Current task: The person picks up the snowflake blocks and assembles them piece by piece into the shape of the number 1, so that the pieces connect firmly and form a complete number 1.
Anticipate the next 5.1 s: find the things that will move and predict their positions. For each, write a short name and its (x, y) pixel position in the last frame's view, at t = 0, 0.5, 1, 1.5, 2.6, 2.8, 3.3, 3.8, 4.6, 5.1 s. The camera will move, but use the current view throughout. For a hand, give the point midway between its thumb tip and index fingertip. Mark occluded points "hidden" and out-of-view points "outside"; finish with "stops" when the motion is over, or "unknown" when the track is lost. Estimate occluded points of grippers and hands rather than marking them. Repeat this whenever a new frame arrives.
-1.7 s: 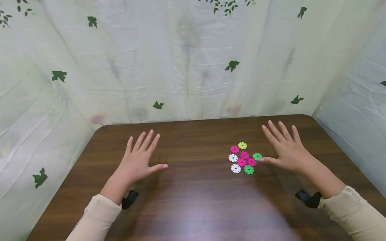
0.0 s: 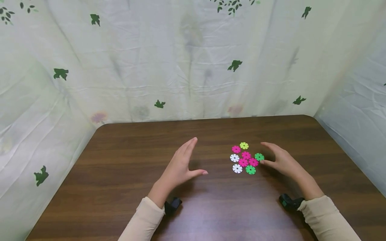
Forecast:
white snowflake block: (238, 169) (238, 169) (238, 169) (238, 169) (237, 168) (235, 163) (222, 155) (210, 153) (206, 157) (209, 159)
green snowflake block: (259, 157) (259, 157) (259, 157) (259, 158) (260, 157) (261, 156) (257, 150) (242, 147) (224, 152) (219, 158)
left hand: (196, 155) (213, 160) (223, 164) (227, 168) (232, 168) (229, 164) (216, 156) (204, 155) (200, 160) (204, 162)
right hand: (255, 152) (254, 155) (253, 157) (252, 158) (253, 156) (254, 154) (252, 151) (238, 148) (220, 154) (216, 160)

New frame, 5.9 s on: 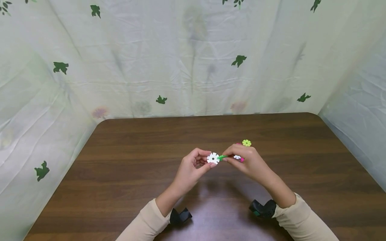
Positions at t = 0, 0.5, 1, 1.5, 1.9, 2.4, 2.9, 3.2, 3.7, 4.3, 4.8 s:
white snowflake block: (213, 159) (214, 159) (212, 157) (211, 160) (208, 164) (206, 162) stops
green snowflake block: (221, 157) (221, 158) (221, 156) (221, 160) (217, 164) (215, 161) stops
green snowflake block: (253, 168) (253, 168) (253, 168) (253, 168) (253, 168) (253, 168) (253, 168) (253, 168) (253, 168) (252, 167) (247, 162)
right hand: (217, 160) (216, 160) (217, 158) (218, 159) (215, 162) (226, 157) (243, 162) (246, 164) (246, 168) (246, 166) (242, 162)

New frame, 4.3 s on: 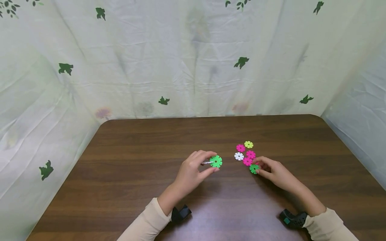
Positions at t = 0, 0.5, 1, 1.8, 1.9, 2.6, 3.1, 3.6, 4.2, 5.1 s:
white snowflake block: (207, 163) (207, 163) (207, 164) (207, 164) (208, 165) (208, 166) (207, 165) (205, 169) (205, 173) (202, 171)
green snowflake block: (216, 161) (216, 162) (217, 163) (217, 163) (217, 164) (217, 166) (217, 164) (215, 168) (211, 169) (209, 167)
green snowflake block: (255, 169) (249, 163) (238, 160) (226, 162) (226, 162) (225, 163) (225, 163) (223, 167) (220, 168) (218, 165)
right hand: (248, 167) (244, 164) (235, 162) (224, 164) (223, 164) (220, 166) (223, 164) (221, 166) (219, 166) (242, 154)

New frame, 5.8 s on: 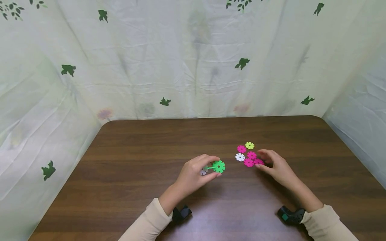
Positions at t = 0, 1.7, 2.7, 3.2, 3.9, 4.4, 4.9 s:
pink snowflake block: (259, 163) (251, 159) (228, 164) (227, 165) (227, 165) (226, 165) (222, 169)
right hand: (251, 159) (243, 159) (225, 166) (223, 167) (223, 167) (223, 167) (218, 169)

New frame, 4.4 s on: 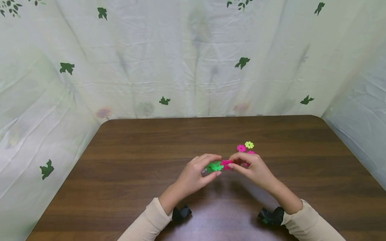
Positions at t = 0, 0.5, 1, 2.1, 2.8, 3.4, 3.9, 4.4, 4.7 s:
pink snowflake block: (226, 165) (222, 169) (220, 167) stops
pink snowflake block: (247, 163) (247, 163) (247, 163) (247, 163) (248, 164) (246, 161) (242, 160) (233, 163) (229, 165)
right hand: (223, 166) (218, 168) (223, 163) (243, 160) (243, 163) (242, 161) (237, 161) (229, 164) (226, 167)

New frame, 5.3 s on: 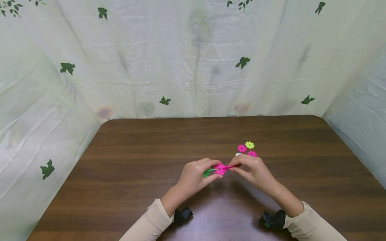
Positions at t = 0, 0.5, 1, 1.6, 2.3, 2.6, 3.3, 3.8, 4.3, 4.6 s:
pink snowflake block: (220, 169) (221, 169) (221, 168) (217, 170) (213, 167) stops
pink snowflake block: (228, 167) (229, 166) (229, 167) (225, 170) (221, 167) stops
pink snowflake block: (252, 154) (252, 154) (252, 154) (252, 154) (252, 154) (252, 154) (252, 154) (253, 158) (245, 157) (240, 160)
right hand: (224, 169) (224, 168) (227, 168) (222, 169) (231, 157) (239, 154) (245, 155) (245, 158) (239, 158) (234, 160)

